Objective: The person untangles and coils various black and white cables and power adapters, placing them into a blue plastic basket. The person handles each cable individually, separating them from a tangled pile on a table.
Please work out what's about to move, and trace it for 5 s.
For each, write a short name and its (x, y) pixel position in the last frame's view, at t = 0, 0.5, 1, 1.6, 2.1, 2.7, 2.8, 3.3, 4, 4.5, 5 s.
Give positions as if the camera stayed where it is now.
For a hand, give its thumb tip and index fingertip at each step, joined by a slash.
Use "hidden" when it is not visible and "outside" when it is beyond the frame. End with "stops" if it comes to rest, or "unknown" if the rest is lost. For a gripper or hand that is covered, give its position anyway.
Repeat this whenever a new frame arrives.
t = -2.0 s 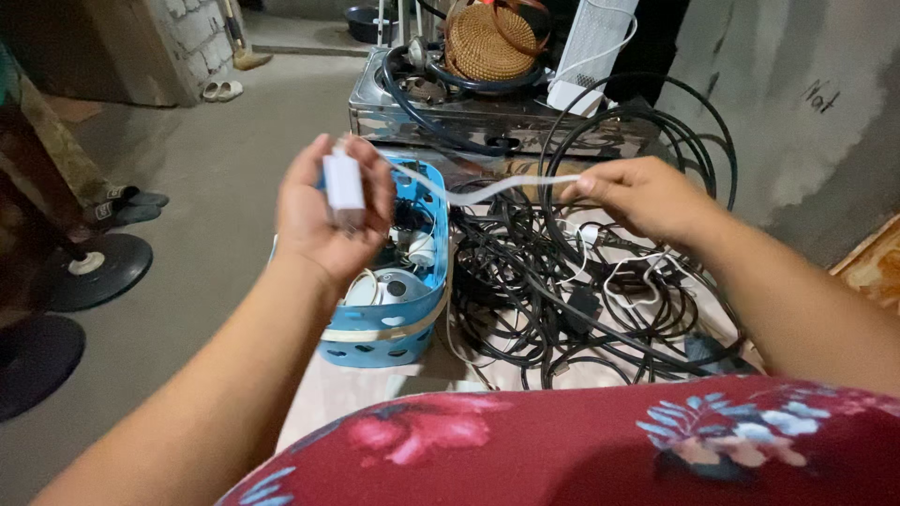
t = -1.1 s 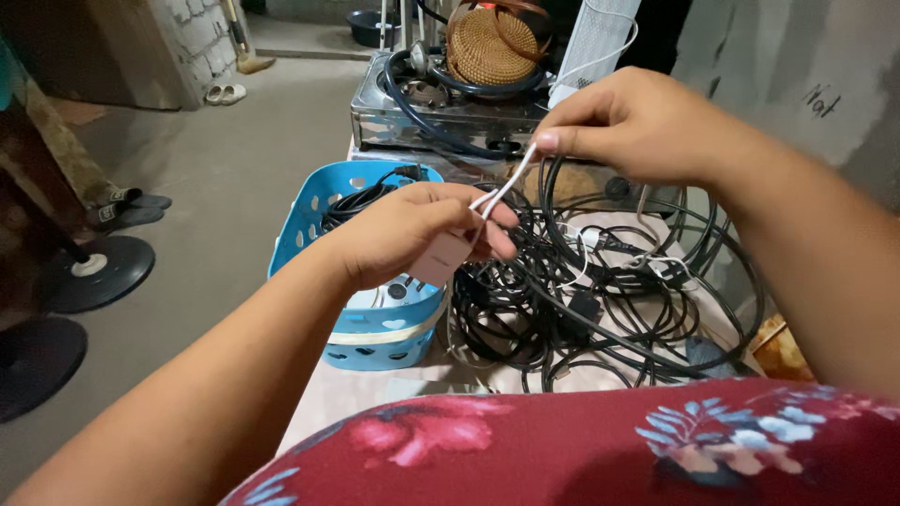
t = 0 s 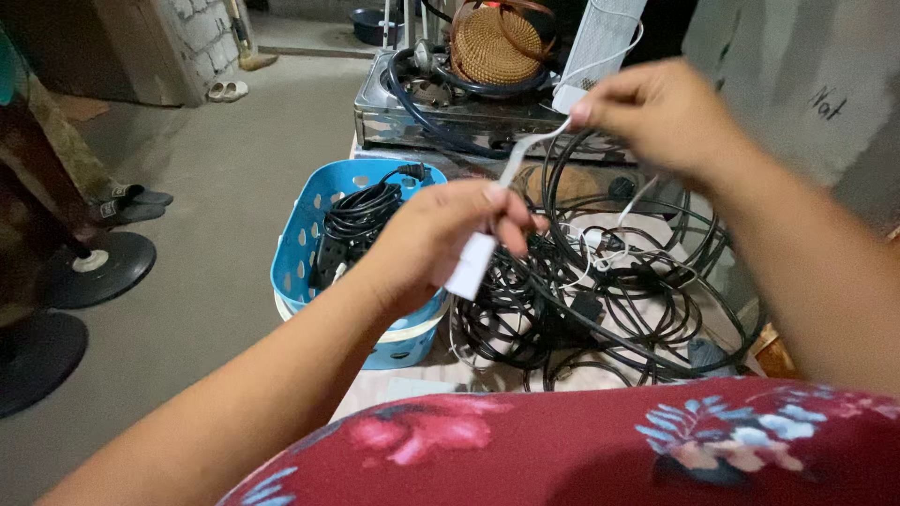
white rectangular charger with cable: (471, 264) (444, 252) (413, 233) (346, 184) (476, 273) (486, 282) (486, 282) (496, 209) (499, 219) (502, 298) (457, 215)
left hand: (498, 190)/(523, 216) (474, 204)/(497, 174) (424, 188)/(455, 137) (341, 119)/(359, 95) (510, 212)/(534, 222) (527, 210)/(562, 222) (528, 208)/(558, 224) (500, 155)/(526, 148) (526, 192)/(549, 150) (570, 231)/(576, 261) (449, 136)/(462, 142)
right hand: (578, 114)/(576, 118) (543, 206)/(543, 214) (562, 231)/(546, 252) (816, 167)/(812, 162) (584, 218)/(571, 197) (560, 234)/(533, 209) (555, 236)/(530, 217) (580, 267)/(567, 281) (660, 242)/(634, 227) (684, 203)/(689, 202) (733, 283)/(748, 297)

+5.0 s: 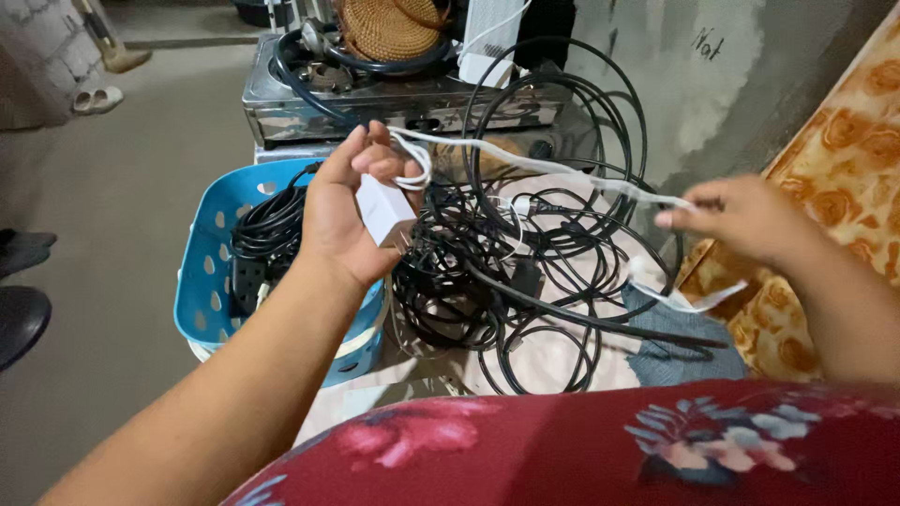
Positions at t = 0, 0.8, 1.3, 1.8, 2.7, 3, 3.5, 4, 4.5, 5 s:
white rectangular charger with cable: (384, 211) (462, 277) (465, 244) (468, 246) (516, 302) (513, 317) (481, 322) (397, 261) (378, 239) (355, 207)
left hand: (354, 130)/(369, 134) (489, 199)/(498, 220) (471, 193)/(472, 181) (490, 197)/(494, 183) (553, 286)/(572, 271) (560, 289)/(566, 294) (550, 281)/(546, 311) (421, 162)/(422, 202) (380, 171)/(386, 190) (349, 138)/(379, 125)
right hand: (661, 227)/(676, 237) (512, 235)/(495, 198) (508, 269)/(497, 272) (537, 305)/(523, 305) (594, 282)/(597, 279) (605, 272)/(610, 275) (717, 168)/(726, 158) (772, 114)/(776, 137) (622, 219)/(625, 208) (475, 233)/(459, 238)

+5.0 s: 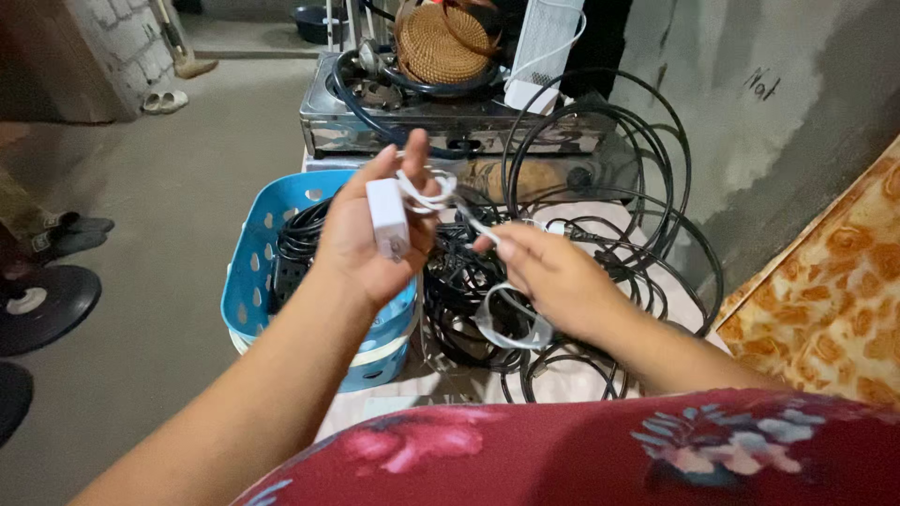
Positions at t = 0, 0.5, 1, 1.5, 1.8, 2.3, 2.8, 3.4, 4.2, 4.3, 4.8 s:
white rectangular charger with cable: (388, 215) (401, 256) (481, 336) (459, 271) (431, 251) (461, 274) (381, 223) (507, 350) (485, 298) (490, 301) (499, 303)
left hand: (390, 150)/(420, 140) (405, 214)/(412, 173) (528, 270)/(545, 292) (486, 196)/(515, 204) (442, 187)/(469, 186) (478, 212)/(481, 226) (368, 175)/(385, 170) (537, 286)/(547, 310) (509, 226)/(525, 249) (513, 232)/(529, 255) (504, 233)/(519, 257)
right hand: (500, 250)/(484, 254) (496, 307)/(479, 285) (595, 177)/(599, 168) (642, 245)/(633, 260) (631, 303)/(621, 314) (563, 211)/(554, 191) (521, 280)/(509, 276) (557, 254)/(558, 243) (548, 247)/(525, 248) (551, 251)/(528, 252) (560, 246)/(530, 247)

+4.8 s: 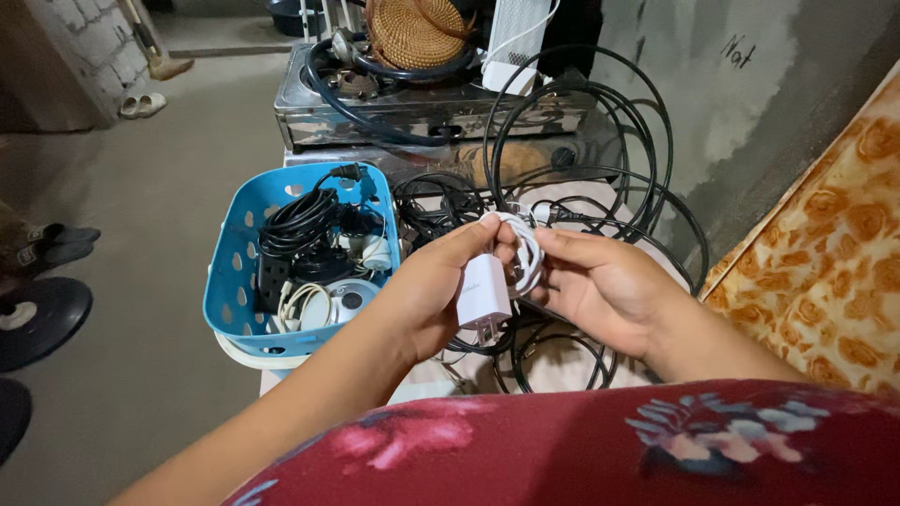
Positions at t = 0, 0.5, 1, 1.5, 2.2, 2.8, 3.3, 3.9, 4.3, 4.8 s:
white rectangular charger with cable: (484, 291) (490, 298) (496, 301) (494, 315) (473, 328) (482, 289) (255, 229) (282, 297) stops
left hand: (488, 220)/(505, 243) (495, 234)/(508, 260) (505, 240)/(517, 262) (501, 253)/(516, 266) (497, 262)/(515, 275) (514, 242)/(508, 257) (261, 190)/(274, 205) (326, 232)/(318, 223) (552, 261)/(544, 268) (591, 226)/(574, 219)
right hand: (546, 231)/(516, 233) (537, 248)/(514, 248) (537, 250)/(518, 237) (512, 296)/(500, 244) (515, 287)/(506, 270) (576, 198)/(563, 206) (567, 217)/(559, 216) (613, 262)/(602, 259) (607, 270)/(595, 275) (624, 253)/(615, 259)

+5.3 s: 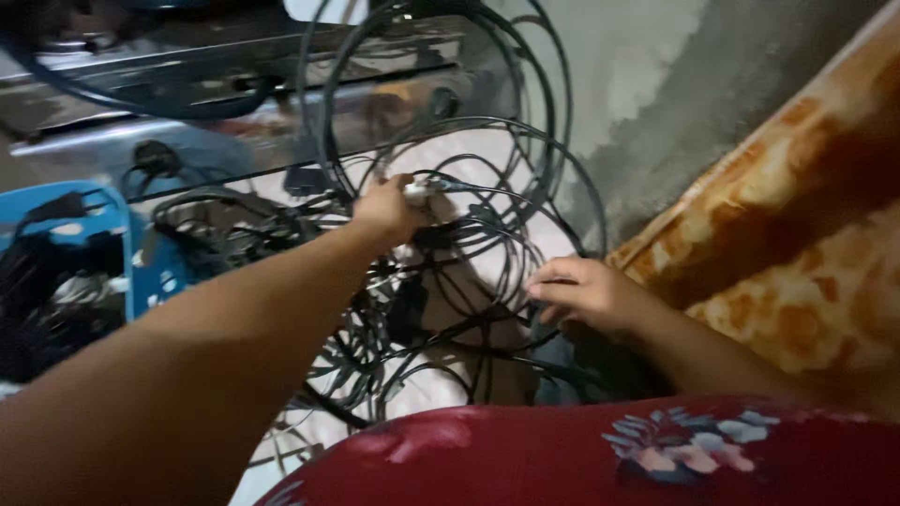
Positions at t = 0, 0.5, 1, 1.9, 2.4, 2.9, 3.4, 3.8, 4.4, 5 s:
white square charger with cable: (420, 191) (396, 183) (312, 177) (451, 193) (376, 331) (361, 424) outside (344, 464) (385, 400) (393, 383)
left hand: (428, 214)/(410, 180) (379, 82)/(401, 32) (358, 127)/(455, 26) (342, 351)/(352, 337) (226, 161)/(281, 177) (275, 309)/(291, 303) unknown
right hand: (537, 290)/(528, 292) (482, 278)/(475, 281) (447, 261)/(363, 272) (531, 60)/(496, 48) (291, 321)/(280, 307) unknown

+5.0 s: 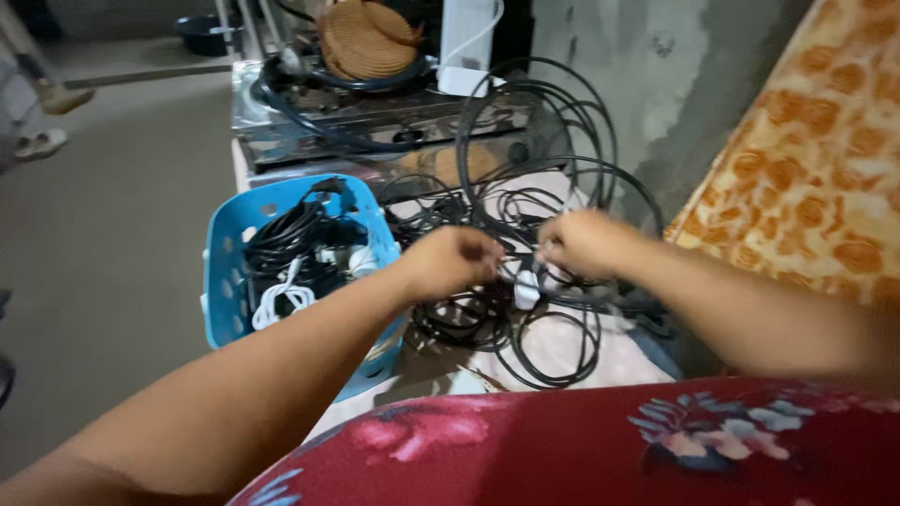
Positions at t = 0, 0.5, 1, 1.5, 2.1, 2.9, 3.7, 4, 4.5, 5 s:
white square charger with cable: (526, 290) (504, 226) (354, 142) (336, 161) (391, 158) (370, 204) (421, 204) (341, 164) (406, 220) (438, 266)
left hand: (496, 274)/(504, 258) (531, 196)/(535, 199) (328, 94)/(352, 113) (305, 121)/(329, 109) (377, 93)/(413, 76) (350, 163)/(367, 149) (408, 147)/(446, 131) (320, 117)/(351, 89) (401, 166)/(423, 139) (463, 168)/(511, 200)
right hand: (538, 259)/(544, 253) (557, 151)/(571, 159) (663, 182)/(671, 171) (629, 199)/(629, 179) (515, 208)/(511, 185) outside (479, 190)/(473, 201) (518, 239)/(513, 258) (496, 208)/(489, 200) (501, 174)/(502, 177)

